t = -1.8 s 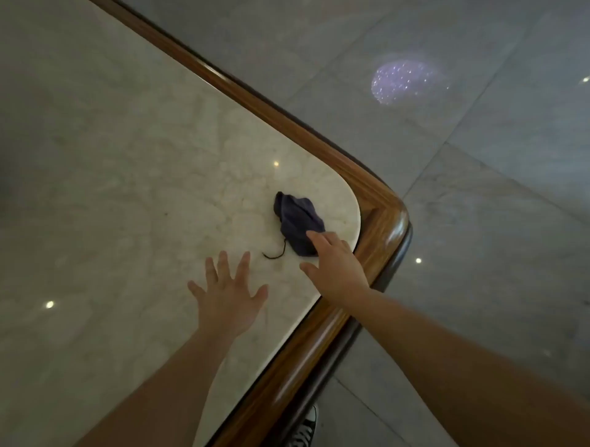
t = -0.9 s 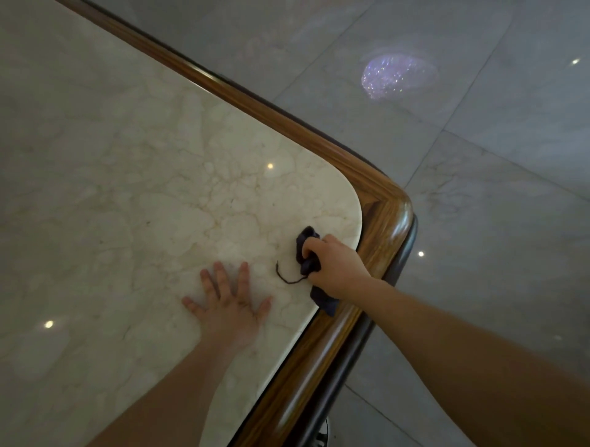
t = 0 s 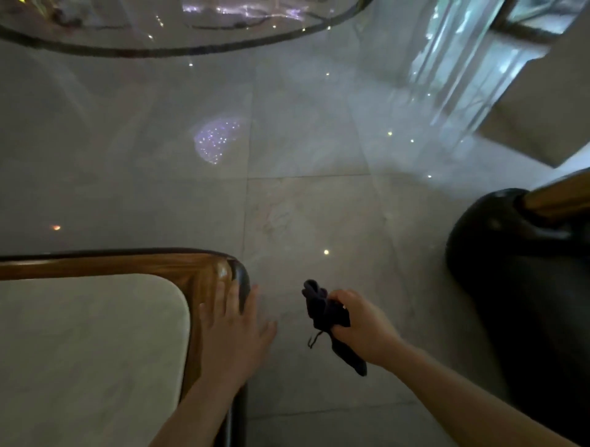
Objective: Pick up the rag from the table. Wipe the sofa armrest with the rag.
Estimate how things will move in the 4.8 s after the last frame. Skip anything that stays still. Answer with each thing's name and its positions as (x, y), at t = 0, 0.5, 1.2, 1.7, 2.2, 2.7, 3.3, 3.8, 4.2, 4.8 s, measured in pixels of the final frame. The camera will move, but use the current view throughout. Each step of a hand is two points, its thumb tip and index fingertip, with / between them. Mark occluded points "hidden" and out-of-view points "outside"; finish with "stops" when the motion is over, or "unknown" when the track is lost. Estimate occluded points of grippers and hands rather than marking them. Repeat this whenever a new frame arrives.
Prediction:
dark purple rag: (330, 321) outside outside outside (550, 189) outside outside outside outside outside
left hand: (274, 316)/(256, 281) (491, 302)/(465, 263) (567, 234)/(543, 205) (542, 221)/(526, 200) (521, 208)/(516, 188) (567, 197)/(561, 179) (583, 196)/(578, 177) (580, 196)/(576, 177) outside outside
right hand: (331, 325)/(328, 311) (556, 331)/(559, 313) outside (580, 237)/(582, 224) (524, 211)/(521, 202) (582, 201)/(588, 193) outside (588, 180)/outside outside outside

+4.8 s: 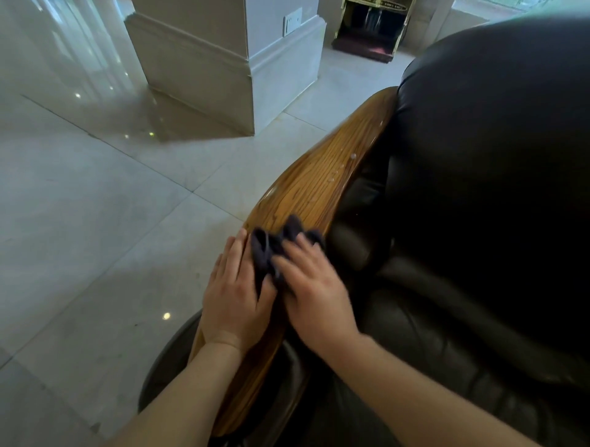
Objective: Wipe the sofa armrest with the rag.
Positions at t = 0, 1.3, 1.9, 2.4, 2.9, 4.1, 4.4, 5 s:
dark purple rag: (284, 249) (307, 209) (333, 152) (336, 150) (309, 168) (338, 132) (314, 171) (278, 202)
left hand: (270, 271)/(251, 238) (294, 222)/(280, 189) (310, 220)/(290, 181) (300, 228)/(291, 200) (294, 226)/(286, 201) (294, 221)/(290, 197) (293, 223)/(286, 202) (280, 268)/(255, 226)
right hand: (282, 279)/(276, 253) (303, 236)/(303, 205) (334, 163)/(334, 149) (337, 168)/(334, 150) (310, 187)/(301, 168) (322, 141)/(325, 127) (297, 187)/(302, 163) (273, 231)/(264, 206)

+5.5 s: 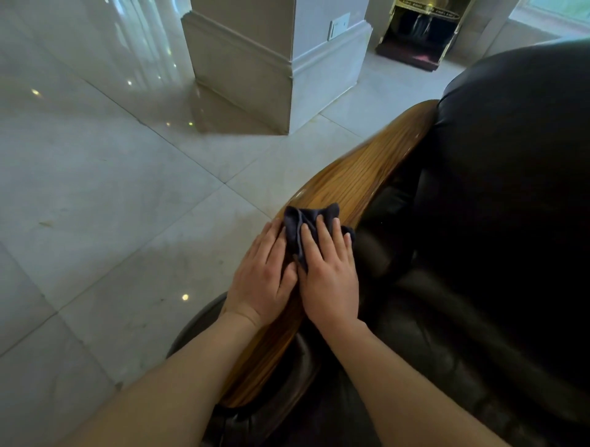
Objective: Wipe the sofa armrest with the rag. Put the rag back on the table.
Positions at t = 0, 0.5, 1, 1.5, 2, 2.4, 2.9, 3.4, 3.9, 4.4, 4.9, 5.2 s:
dark purple rag: (313, 229) (258, 295) (163, 315) outside hidden hidden hidden hidden hidden hidden hidden hidden
left hand: (293, 257)/(286, 225) (220, 337)/(212, 289) (140, 382)/(108, 317) outside unknown
right hand: (300, 255)/(308, 223) (256, 322)/(240, 292) (183, 330)/(159, 292) outside unknown

